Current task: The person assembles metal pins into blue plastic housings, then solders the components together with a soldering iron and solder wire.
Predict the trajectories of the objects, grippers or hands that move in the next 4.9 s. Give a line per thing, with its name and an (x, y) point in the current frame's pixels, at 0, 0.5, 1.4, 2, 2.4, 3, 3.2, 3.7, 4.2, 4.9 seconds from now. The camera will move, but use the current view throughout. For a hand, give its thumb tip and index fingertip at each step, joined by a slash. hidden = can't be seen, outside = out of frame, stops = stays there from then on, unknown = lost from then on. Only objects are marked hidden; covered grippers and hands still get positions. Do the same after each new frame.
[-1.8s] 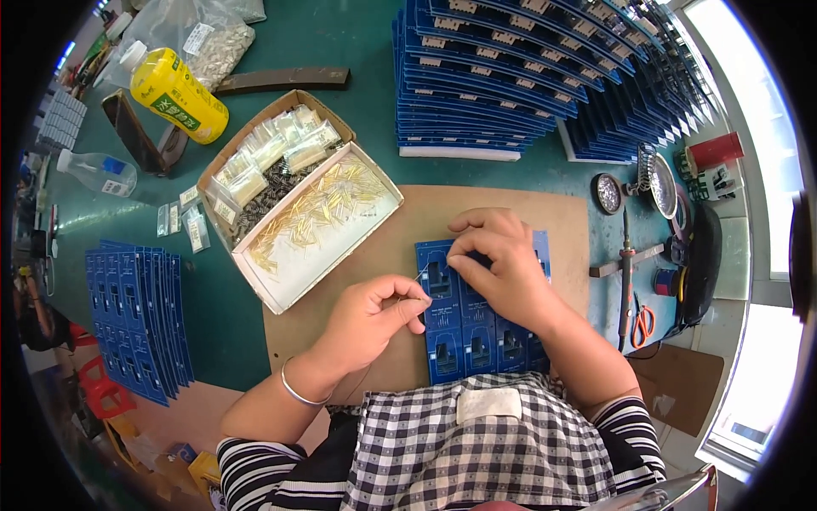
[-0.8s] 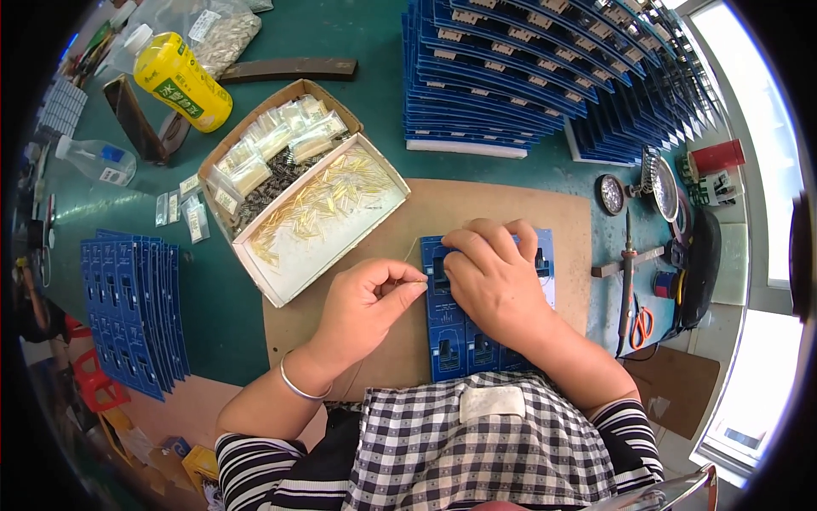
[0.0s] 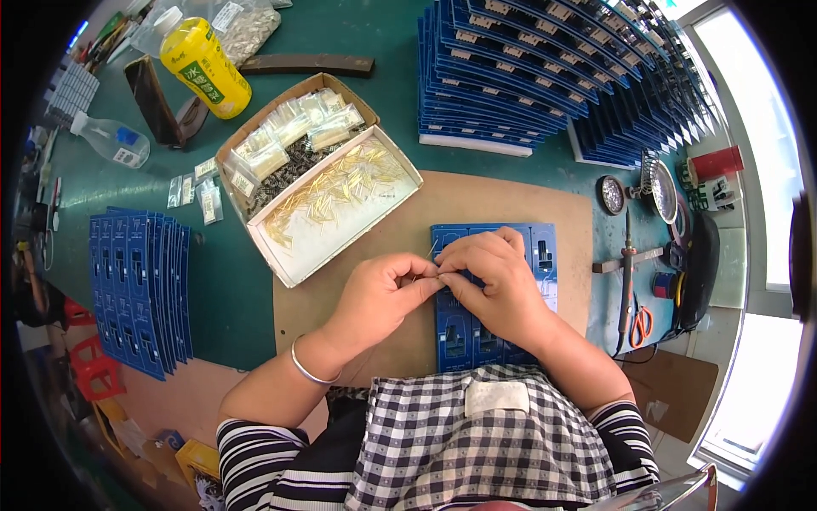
thin solder wire: (423, 259) (420, 255) hidden hidden hidden (458, 269) (436, 255) (418, 244) (388, 228) (368, 305)
small gold pin: (438, 275) (466, 260) (469, 248) hidden hidden hidden hidden hidden hidden hidden
left hand: (438, 282)/(438, 278) (431, 282)/(433, 276) (433, 282)/(436, 280) (433, 284)/(434, 280) (435, 278)/(434, 276) (466, 299)/(466, 294) (445, 283)/(450, 277) (432, 272)/(440, 253) (407, 249)/(408, 231) (392, 229)/(395, 208)
right hand: (449, 276)/(447, 271) (476, 250)/(472, 251) (474, 252)/(476, 245) (461, 258)/(461, 249) (462, 259)/(458, 252) (501, 281)/(508, 274) (511, 252)/(499, 239) (499, 254)/(488, 231) (491, 262)/(475, 240) (502, 274)/(496, 256)

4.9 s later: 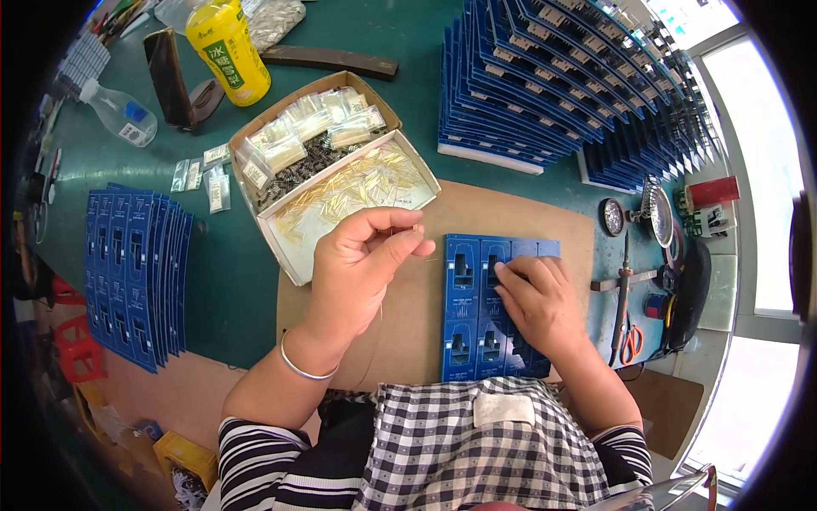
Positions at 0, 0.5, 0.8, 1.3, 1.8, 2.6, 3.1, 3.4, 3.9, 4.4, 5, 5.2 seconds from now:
thin solder wire: (380, 309) (368, 299) (356, 288) (418, 225) (446, 265) (451, 253) (442, 249) stops
left hand: (410, 235)/(414, 214) (395, 213)/(400, 197) (371, 204)/(374, 182) (430, 250)/(437, 236) (450, 287)/(459, 261) (446, 283)/(455, 262) (442, 276)/(446, 261) (442, 277)/(447, 261) (445, 280)/(449, 263) (442, 276)/(446, 259) stops
right hand: (506, 286)/(503, 268) (430, 270)/(432, 264) (423, 243)/(419, 237) (480, 279)/(477, 273) (480, 282)/(476, 275) (483, 281)/(487, 281) (472, 284)/(476, 284) (470, 283)/(476, 282) (471, 285)/(475, 280) stops

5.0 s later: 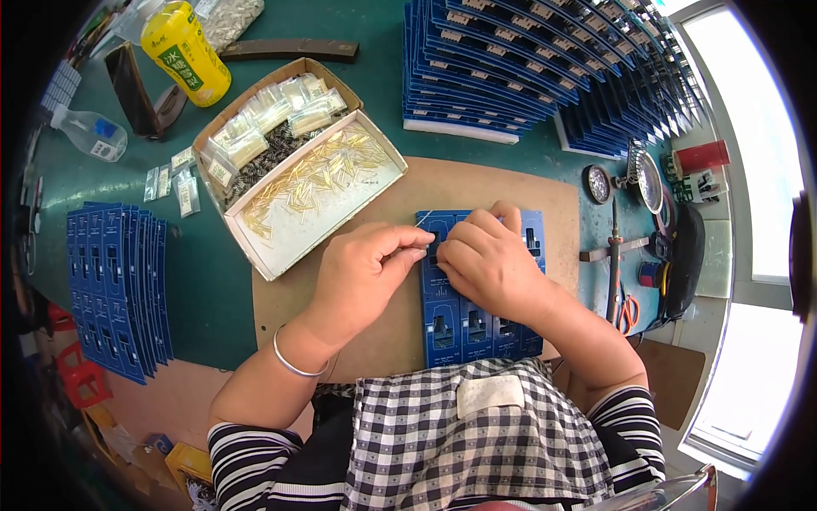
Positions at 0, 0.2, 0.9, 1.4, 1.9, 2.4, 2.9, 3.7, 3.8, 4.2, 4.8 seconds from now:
thin solder wire: (415, 226) (415, 225) (417, 233) (425, 237) (451, 253) hidden hidden hidden hidden hidden hidden
small gold pin: hidden hidden (439, 257) (436, 260) (467, 271) (475, 261) (476, 261) hidden hidden hidden hidden
left hand: (419, 255)/(423, 238) (417, 254)/(423, 238) (425, 260)/(432, 252) (425, 249)/(433, 249) (455, 271)/(460, 267) (272, 211)/(277, 186) (259, 222)/(258, 216) (241, 205)/(239, 190) (239, 204)/(237, 188) (239, 208)/(236, 188) (240, 211)/(239, 190)
right hand: (446, 266)/(448, 258) (447, 264)/(449, 255) (461, 272)/(449, 258) (446, 296)/(455, 258) (469, 272)/(480, 267) (484, 262)/(486, 258) stops

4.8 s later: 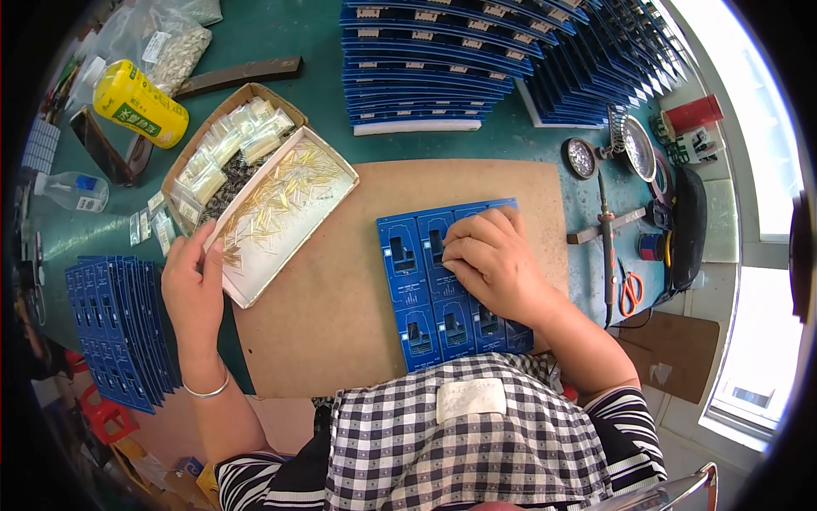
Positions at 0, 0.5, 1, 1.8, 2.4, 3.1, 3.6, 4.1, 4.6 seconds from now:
thin solder wire: hidden hidden hidden hidden hidden hidden hidden (415, 265) (436, 271)
left hand: (214, 244)/(210, 223) (211, 246)/(205, 226) (223, 239)/(219, 223) (270, 291)/(259, 287) (297, 199)/(294, 177) (280, 187)/(276, 181) (302, 225)/(306, 209) (419, 291)/(425, 276) (433, 296)/(437, 264)
right hand: (454, 264)/(454, 260) (450, 266)/(449, 259) (467, 267)/(454, 255) (454, 275)/(446, 241) (443, 289)/(447, 237) (461, 278)/(460, 234) (485, 278)/(479, 245) (479, 278)/(477, 258) (448, 295)/(449, 288)

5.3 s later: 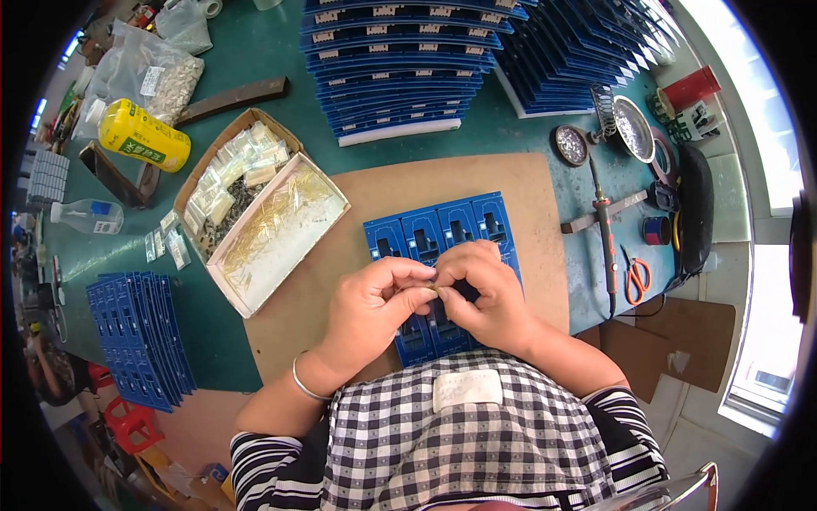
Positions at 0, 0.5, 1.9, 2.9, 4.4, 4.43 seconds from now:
small gold pin: (435, 289) (483, 230) hidden hidden hidden hidden
left hand: (428, 291)/(431, 273) (399, 273)/(402, 265) (400, 279)/(402, 267) (412, 284)/(414, 259) (408, 276)/(400, 265) (407, 276)/(400, 264)
right hand: (440, 291)/(443, 286) (494, 232)/(489, 228) (477, 234)/(463, 210) (465, 255)/(459, 236) (445, 245)/(443, 237) (446, 245)/(443, 237)

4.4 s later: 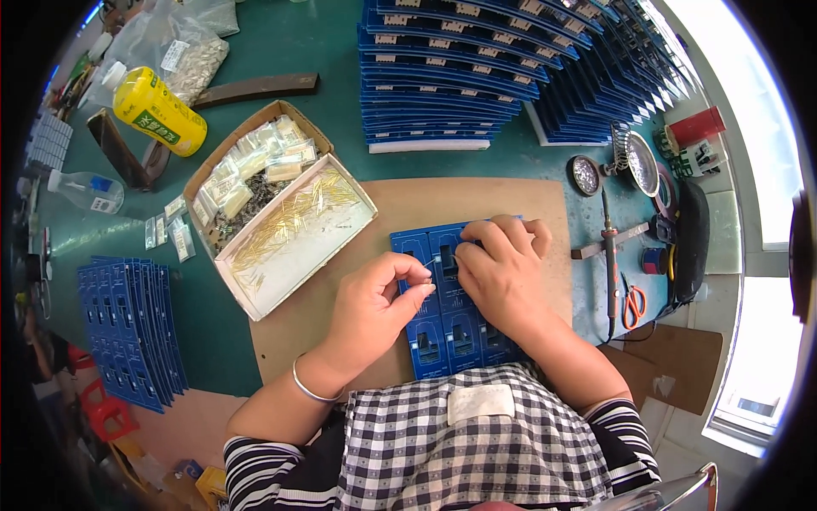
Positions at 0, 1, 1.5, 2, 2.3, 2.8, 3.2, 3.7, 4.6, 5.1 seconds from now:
thin solder wire: hidden (475, 325) (475, 320) (474, 314) (473, 311) hidden hidden hidden hidden (327, 388)
small gold pin: hidden hidden hidden (476, 335) (512, 289) (510, 265) (511, 264) hidden hidden hidden
small gold pin: hidden hidden hidden hidden hidden hidden hidden (422, 285) (441, 314) (476, 322)
left hand: (427, 290)/(421, 278) (462, 334)/(464, 328) (459, 335)/(463, 329) (465, 337)/(466, 333) (459, 326)/(464, 314) (391, 269)/(390, 246) (393, 268)/(391, 248) (413, 284)/(408, 275) (433, 305)/(431, 320) (474, 319)/(465, 326)
right hand: (465, 262)/(464, 254) (476, 335)/(479, 316) (477, 339)/(478, 326) (480, 336)/(485, 326) (518, 291)/(523, 287) (516, 269)/(519, 263) (515, 268)/(518, 262) (524, 278)/(519, 261) (523, 277)/(522, 251) (476, 326)/(479, 330)

